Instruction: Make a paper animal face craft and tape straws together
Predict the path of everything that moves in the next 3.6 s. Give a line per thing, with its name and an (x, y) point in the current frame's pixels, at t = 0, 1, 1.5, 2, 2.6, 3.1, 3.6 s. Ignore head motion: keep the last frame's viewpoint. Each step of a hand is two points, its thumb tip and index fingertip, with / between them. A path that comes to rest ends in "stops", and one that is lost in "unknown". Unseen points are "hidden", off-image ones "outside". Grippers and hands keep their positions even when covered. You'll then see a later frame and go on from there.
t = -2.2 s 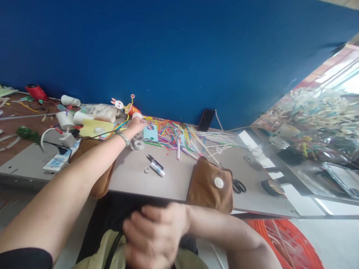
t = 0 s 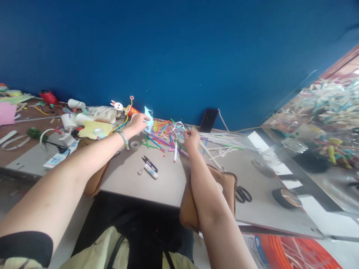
light blue paper sheet with cut-out holes: (149, 120) (159, 122) (165, 123) (163, 123) (166, 128) (146, 119) (77, 112)
small light blue paper scrap: (180, 129) (169, 128) hidden hidden hidden hidden hidden
right hand: (186, 133)/(184, 134) (172, 133)/(171, 132) (166, 137)/(166, 134) (167, 139)/(169, 128) (167, 139)/(166, 138) (172, 138)/(169, 136) (171, 138)/(169, 135)

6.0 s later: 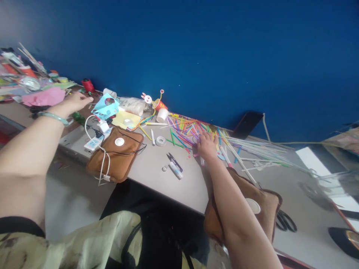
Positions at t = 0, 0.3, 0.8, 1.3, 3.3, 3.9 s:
brown hand-warmer pouch: (115, 154) (115, 154) (116, 149) (115, 147) (121, 158) (121, 158)
white charging cable: (103, 160) (103, 160) (103, 160) (83, 155) (77, 151) hidden
left hand: (98, 96)/(86, 98) (132, 164)/(135, 157) (124, 167)/(132, 156) (114, 155)/(120, 152) (72, 142)/(59, 143) (128, 161)/(122, 161)

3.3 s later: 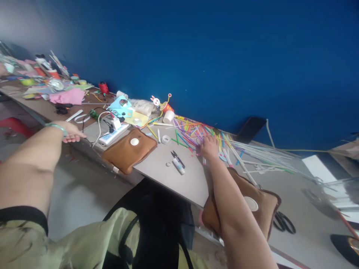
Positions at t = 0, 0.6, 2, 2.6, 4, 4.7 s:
blue straw: hidden hidden (187, 141) (187, 141) (185, 127) (187, 129)
left hand: (89, 134)/(80, 133) (139, 151)/(133, 150) (178, 140)/(180, 143) (181, 139)/(184, 139) (187, 123)/(180, 126) (188, 125)/(183, 128)
right hand: (202, 143)/(201, 139) (202, 142)/(201, 140) (197, 142)/(198, 143) (194, 145)/(195, 146) (192, 139)/(194, 142) (190, 137)/(189, 141)

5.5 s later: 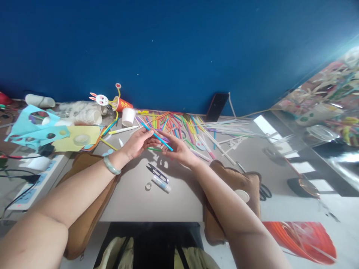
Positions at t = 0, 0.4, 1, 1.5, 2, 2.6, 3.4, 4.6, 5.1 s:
blue straw: (158, 137) (154, 134) (149, 136) (149, 138) (143, 139) (140, 136) (145, 139) (151, 145) (151, 145)
green straw: (154, 149) (154, 149) (154, 149) (154, 149) (154, 149) (151, 149) (156, 140) (149, 134) (149, 135)
light green straw: hidden hidden hidden hidden hidden hidden (157, 140) (156, 131) (156, 132)
left hand: (155, 129)/(154, 132) (150, 126)/(148, 129) (150, 128)/(149, 131) (150, 129)/(149, 131) (144, 130)/(145, 129) (137, 121)/(141, 124) (143, 124)/(145, 127) (154, 133)/(150, 138) (153, 133)/(150, 138)
right hand: (162, 153)/(159, 133) (167, 140)/(168, 144) (251, 125)/(249, 132) unknown

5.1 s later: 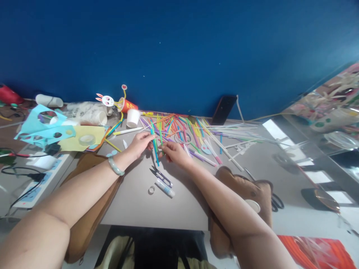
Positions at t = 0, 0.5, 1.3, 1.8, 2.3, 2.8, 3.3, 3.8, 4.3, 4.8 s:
light green straw: (161, 134) (160, 134) (154, 139) (154, 138) (155, 137) (158, 136) (157, 136) (157, 137) (160, 135) (157, 141)
right hand: (158, 146)/(162, 151) (156, 148)/(162, 153) (169, 145)/(172, 143) (177, 141)/(176, 143) (173, 139)/(171, 139) (161, 147)/(161, 149) (163, 146)/(163, 149) (162, 146)/(162, 149) (167, 144)/(166, 146) (164, 147)/(164, 146)

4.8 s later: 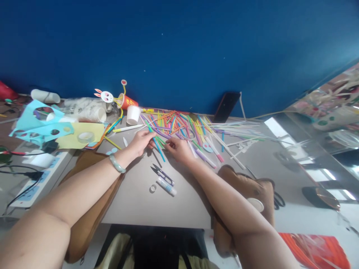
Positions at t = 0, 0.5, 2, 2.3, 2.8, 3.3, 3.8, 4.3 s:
yellow straw: hidden hidden (183, 113) (181, 120) (160, 134) (158, 136) (157, 133) (159, 132)
right hand: (165, 145)/(165, 144) (182, 127)/(179, 127) (177, 121)/(182, 128) (181, 124)/(184, 131) (160, 143)/(165, 150) (167, 145)/(167, 141) (160, 146)/(163, 149) (187, 129)/(192, 129)

